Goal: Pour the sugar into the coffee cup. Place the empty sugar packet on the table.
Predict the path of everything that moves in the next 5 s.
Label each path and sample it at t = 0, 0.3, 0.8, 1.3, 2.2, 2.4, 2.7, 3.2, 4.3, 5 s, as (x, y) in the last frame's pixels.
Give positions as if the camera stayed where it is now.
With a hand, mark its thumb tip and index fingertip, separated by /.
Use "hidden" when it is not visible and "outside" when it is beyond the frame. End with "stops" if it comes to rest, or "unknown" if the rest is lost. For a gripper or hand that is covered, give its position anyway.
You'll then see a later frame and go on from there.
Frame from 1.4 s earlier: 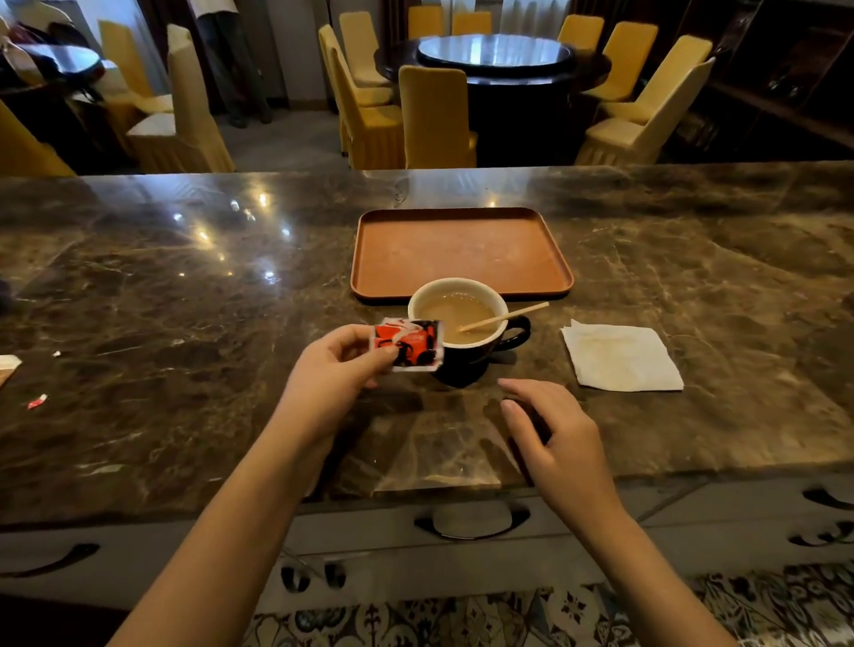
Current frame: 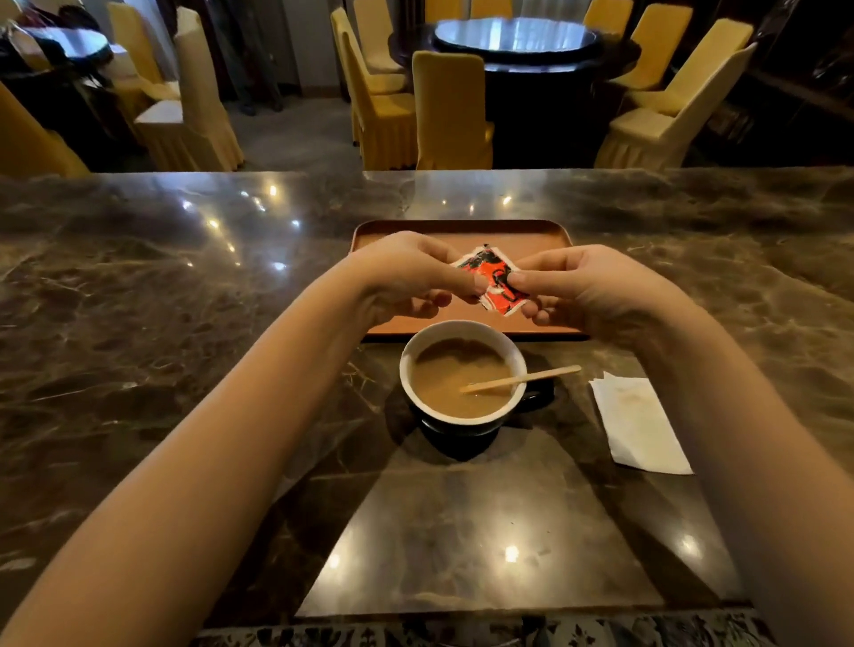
red and black sugar packet: (494, 280) (470, 295) (466, 291) (468, 295) (467, 296) (468, 296) (466, 296) (469, 296) (518, 298) (446, 361)
left hand: (485, 292)/(480, 287) (471, 308)/(463, 301) (467, 311)/(457, 296) (469, 314)/(459, 301) (469, 314)/(459, 301) (471, 315)/(460, 301) (471, 314)/(460, 301) (474, 310)/(465, 279) (498, 235)/(507, 224) (405, 365)/(414, 347)
right hand: (502, 281)/(499, 279) (484, 302)/(473, 297) (481, 298)/(477, 294) (483, 302)/(476, 296) (484, 301)/(478, 292) (484, 301)/(478, 293) (484, 303)/(478, 294) (484, 303)/(478, 299) (539, 304)/(511, 286) (467, 363)/(477, 375)

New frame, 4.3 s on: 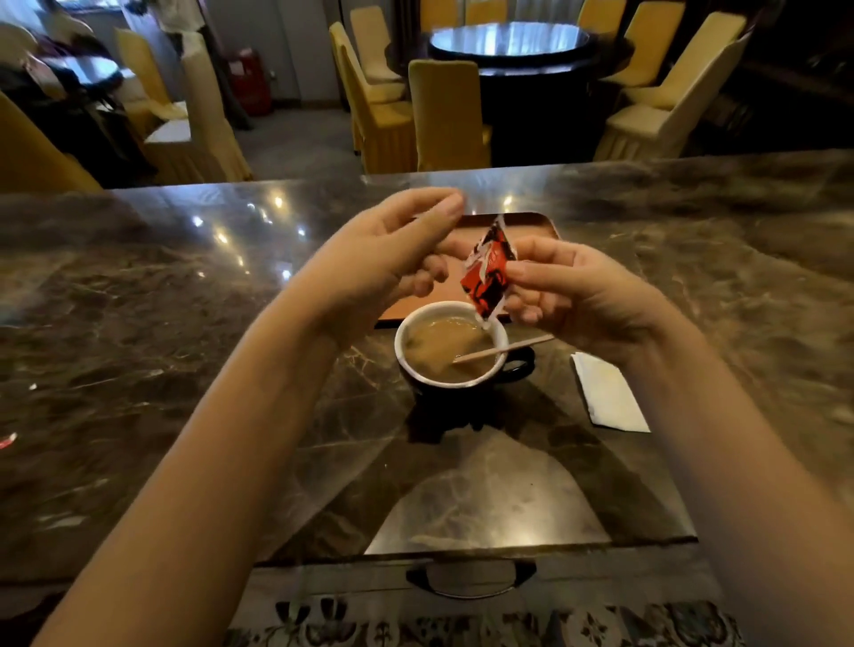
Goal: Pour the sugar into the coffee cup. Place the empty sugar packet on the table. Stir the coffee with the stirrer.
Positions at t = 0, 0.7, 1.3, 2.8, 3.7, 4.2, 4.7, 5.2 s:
red and black sugar packet: (490, 271) (428, 323) (289, 373) (289, 383) stops
wooden stirrer: (504, 348) (504, 348) (497, 350) (498, 346) (499, 327) (483, 348) (468, 331) (506, 339)
left hand: (464, 213)/(476, 206) (391, 328)/(399, 314) (265, 385)/(264, 374) (378, 437)/(351, 375) stops
right hand: (505, 273)/(484, 261) (445, 326)/(453, 334) (537, 327)/(535, 324) (512, 296)/(498, 319) (509, 283)/(498, 309) (496, 301)/(483, 329) (484, 302)/(467, 320) (520, 293)/(505, 315)

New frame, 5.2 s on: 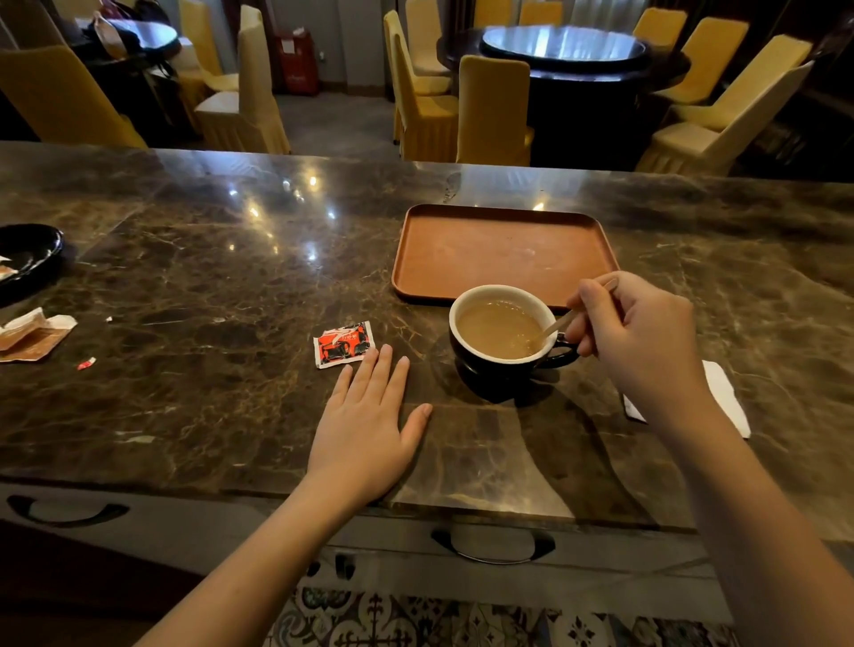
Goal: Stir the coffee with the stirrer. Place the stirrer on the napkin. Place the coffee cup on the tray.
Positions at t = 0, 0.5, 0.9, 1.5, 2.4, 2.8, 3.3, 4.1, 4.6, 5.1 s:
wooden stirrer: (566, 320) (578, 302) (589, 306) (733, 388) (679, 431) hidden hidden (690, 460) stops
black coffee cup with white interior: (500, 337) (500, 337) (500, 337) (500, 337) (500, 337) (500, 339) (500, 340) (543, 269) (520, 242) (515, 236)
left hand: (427, 399)/(406, 344) (426, 400)/(405, 343) (427, 401)/(405, 343) (427, 404)/(405, 344) (426, 398)/(405, 345) (426, 400)/(408, 348) (428, 400)/(408, 347) (480, 348)/(460, 304) stops
right hand: (584, 279)/(565, 299) (604, 266)/(583, 275) (623, 272)/(600, 281) (808, 407)/(774, 385) (707, 470)/(693, 437) (568, 331)/(553, 336) (557, 328)/(548, 354) (596, 267)/(591, 293) (564, 237)/(563, 260) (559, 229)/(552, 255)

